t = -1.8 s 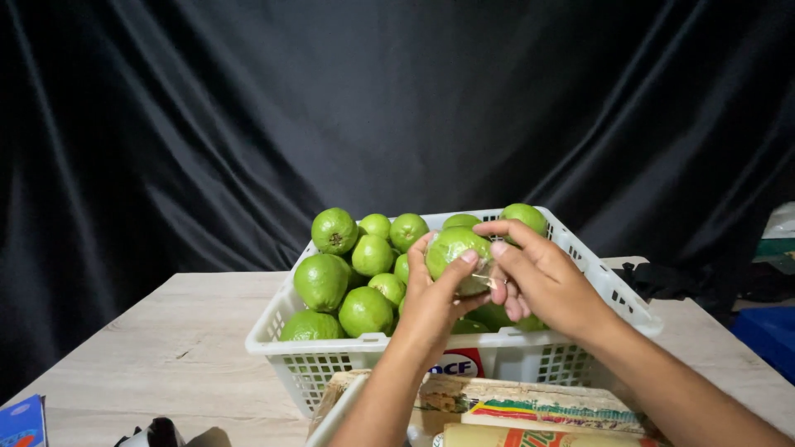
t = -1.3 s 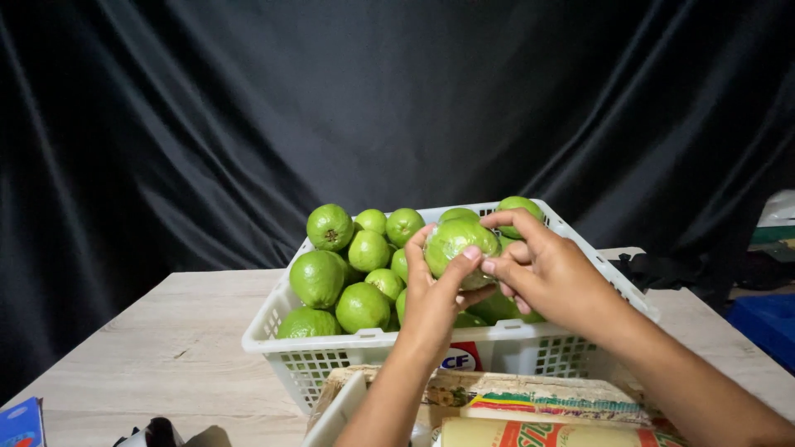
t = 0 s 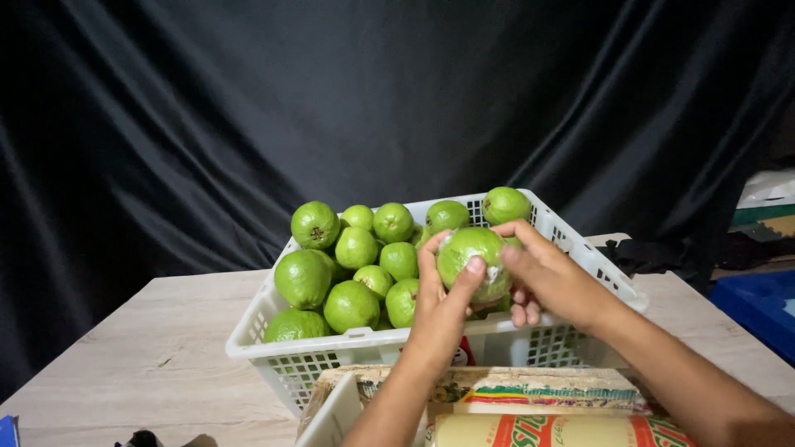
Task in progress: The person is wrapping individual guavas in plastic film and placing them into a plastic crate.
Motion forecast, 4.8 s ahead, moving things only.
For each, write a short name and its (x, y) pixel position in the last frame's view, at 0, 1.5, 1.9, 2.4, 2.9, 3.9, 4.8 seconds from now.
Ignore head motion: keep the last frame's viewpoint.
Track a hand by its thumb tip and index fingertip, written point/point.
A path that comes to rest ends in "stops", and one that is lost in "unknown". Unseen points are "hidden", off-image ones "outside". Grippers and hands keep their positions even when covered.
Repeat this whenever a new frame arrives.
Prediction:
green guava in clear plastic film: (475, 263) (496, 263) (498, 272) (494, 278) (496, 279) (501, 270) (500, 280)
left hand: (479, 256)/(455, 235) (491, 292)/(464, 209) (465, 258)/(465, 249) (451, 257)/(457, 249) (459, 269)/(463, 264) (457, 262)/(461, 260) (477, 273)/(479, 271)
right hand: (502, 249)/(488, 234) (492, 315)/(481, 226) (493, 322)/(481, 237) (492, 325)/(478, 244) (493, 326)/(477, 244) (497, 309)/(485, 232) (492, 321)/(478, 242)

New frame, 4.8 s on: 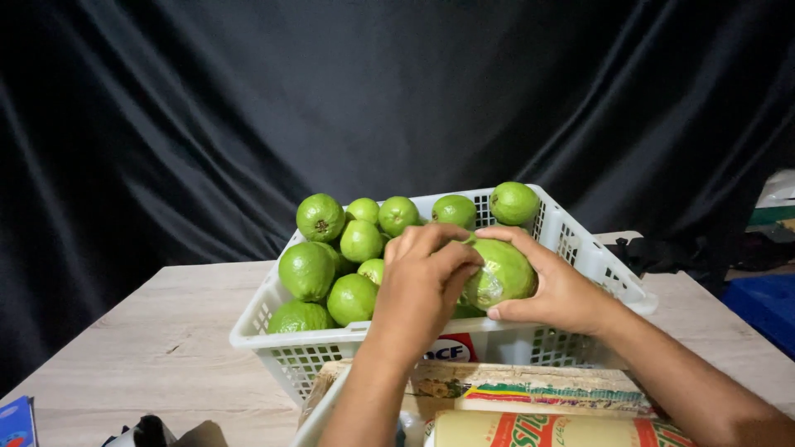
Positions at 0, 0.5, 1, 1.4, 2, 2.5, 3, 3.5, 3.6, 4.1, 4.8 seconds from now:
green guava in clear plastic film: (499, 274) (495, 272) (497, 267) (499, 265) (489, 268) (489, 271) (492, 271) (497, 276) (497, 275) (494, 278) (483, 280)
left hand: (475, 268)/(477, 265) (439, 238)/(439, 233) (436, 243)/(433, 250) (425, 253)/(425, 264) (412, 245)/(415, 242) (412, 238)/(417, 229) (441, 257)/(442, 254) (439, 252)/(459, 256) (439, 259)/(466, 256) (444, 261)/(462, 256) (428, 242)/(434, 232)
right hand: (490, 316)/(478, 236) (491, 316)/(477, 236) (491, 311)/(481, 230) (490, 314)/(485, 229) (484, 314)/(475, 232) (482, 316)/(476, 232) (484, 314)/(475, 234) (489, 314)/(477, 238) (491, 314)/(478, 238) (491, 312)/(476, 240) (503, 286)/(462, 249)

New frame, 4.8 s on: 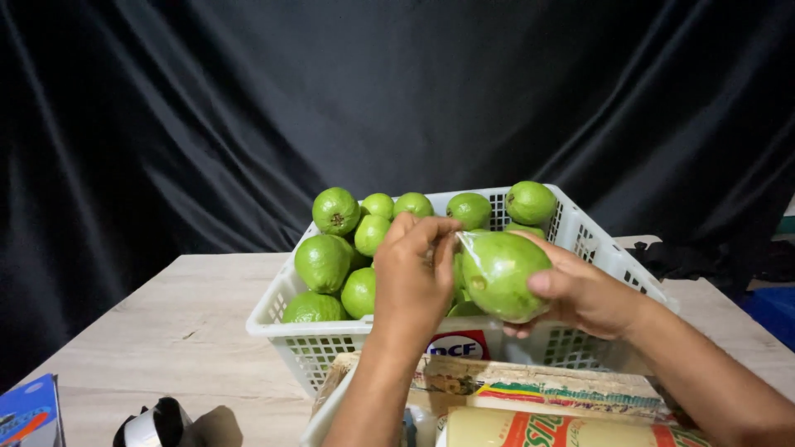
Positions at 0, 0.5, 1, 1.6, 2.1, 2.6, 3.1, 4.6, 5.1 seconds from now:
green guava in clear plastic film: (506, 276) (482, 271) (505, 246) (482, 253) (475, 259) (485, 257) (512, 286) (527, 304) (503, 261)
left hand: (451, 236)/(458, 226) (432, 226)/(440, 214) (447, 228)/(454, 216) (428, 218)/(434, 205) (432, 218)/(438, 205) (448, 221)/(450, 206) (473, 229)/(475, 213) (498, 244)/(495, 222) (465, 247)/(448, 250)
right hand: (527, 282)/(484, 244) (508, 272)/(505, 200) (492, 295)/(523, 205) (499, 299)/(499, 218) (496, 282)/(489, 237) (521, 239)/(470, 261) (530, 246)/(474, 317) (552, 250)/(480, 318) (496, 302)/(511, 219)

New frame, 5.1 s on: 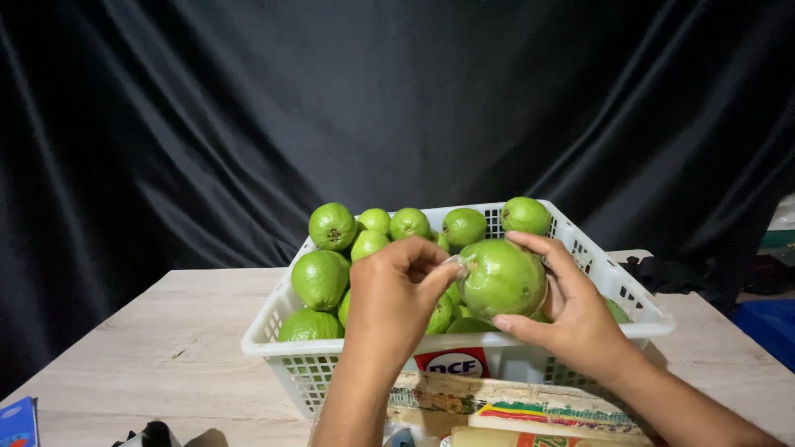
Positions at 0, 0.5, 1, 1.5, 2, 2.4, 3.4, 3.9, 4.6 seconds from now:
green guava in clear plastic film: (503, 281) (504, 282) (504, 285) (507, 290) (506, 292) (505, 295) (523, 316) (453, 255) (31, 407)
left hand: (465, 267)/(448, 270) (455, 274)/(474, 262) (463, 273)/(462, 270) (470, 270)/(479, 259) (464, 272)/(475, 256) (466, 274)/(477, 265) (519, 337)/(514, 251) (444, 282)/(429, 219) outside
right hand: (496, 322)/(510, 238) (495, 323)/(509, 242) (500, 325)/(512, 244) (527, 300)/(511, 253) (528, 302)/(507, 256) (522, 310)/(504, 259) (542, 256)/(507, 263) (539, 253)/(499, 259) outside

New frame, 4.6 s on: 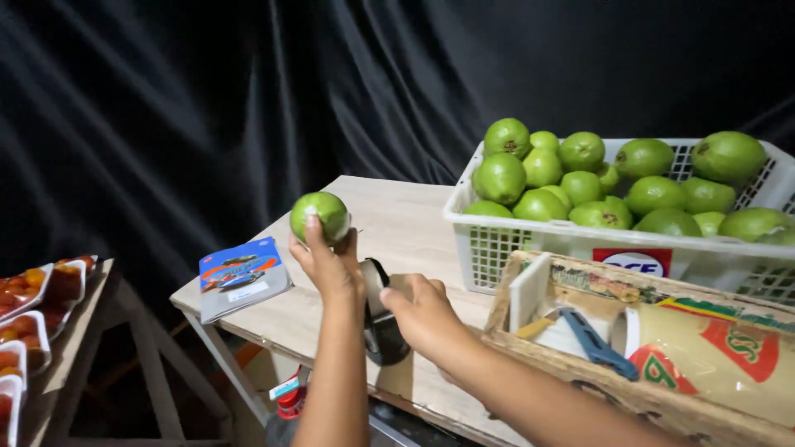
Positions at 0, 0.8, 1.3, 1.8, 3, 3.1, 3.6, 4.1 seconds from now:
green guava in clear plastic film: (319, 219) (331, 236) (329, 239) (324, 241) (698, 138) (699, 144) (690, 157) (696, 162)
piece of clear tape: hidden (375, 302) (369, 314) (392, 354) (731, 154) (733, 160) (732, 164) (730, 174)
left hand: (308, 218)/(294, 221) (333, 233)/(301, 235) (335, 238)/(302, 236) (327, 236)/(299, 238) (734, 167)/(660, 109) (720, 170)/(667, 111) (715, 180)/(663, 127) (729, 186)/(668, 130)
right hand: (383, 293)/(392, 290) (381, 307)/(383, 315) (374, 318)/(372, 331) (394, 352)/(398, 364) (740, 161)/(753, 138) (737, 167)/(753, 146) (736, 178)/(748, 160) (739, 186)/(748, 159)

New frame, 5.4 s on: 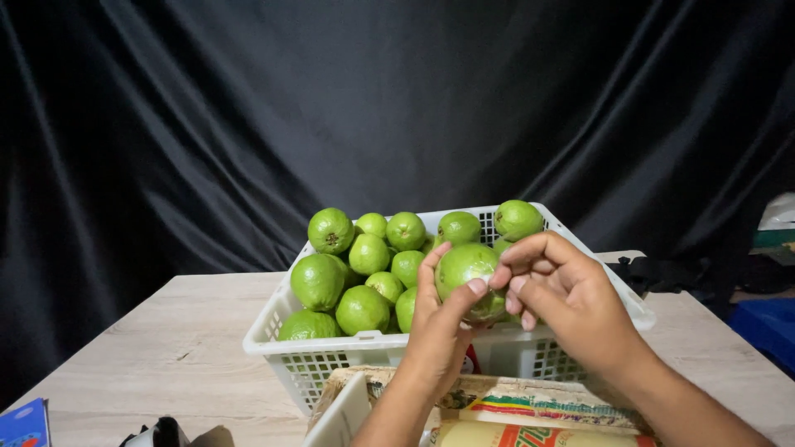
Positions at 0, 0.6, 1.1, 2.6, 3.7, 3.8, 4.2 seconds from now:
green guava in clear plastic film: (472, 282) (468, 281) (468, 281) (476, 295) (480, 303) stops
left hand: (484, 283)/(452, 244) (474, 285)/(450, 243) (471, 284)/(449, 245) (497, 294)/(471, 254) (492, 295)/(479, 261) stops
right hand: (513, 283)/(504, 266) (491, 296)/(491, 272) (498, 291)/(492, 278) (502, 284)/(507, 262) (500, 285)/(520, 312) (499, 286)/(521, 314) (499, 302)/(515, 322)

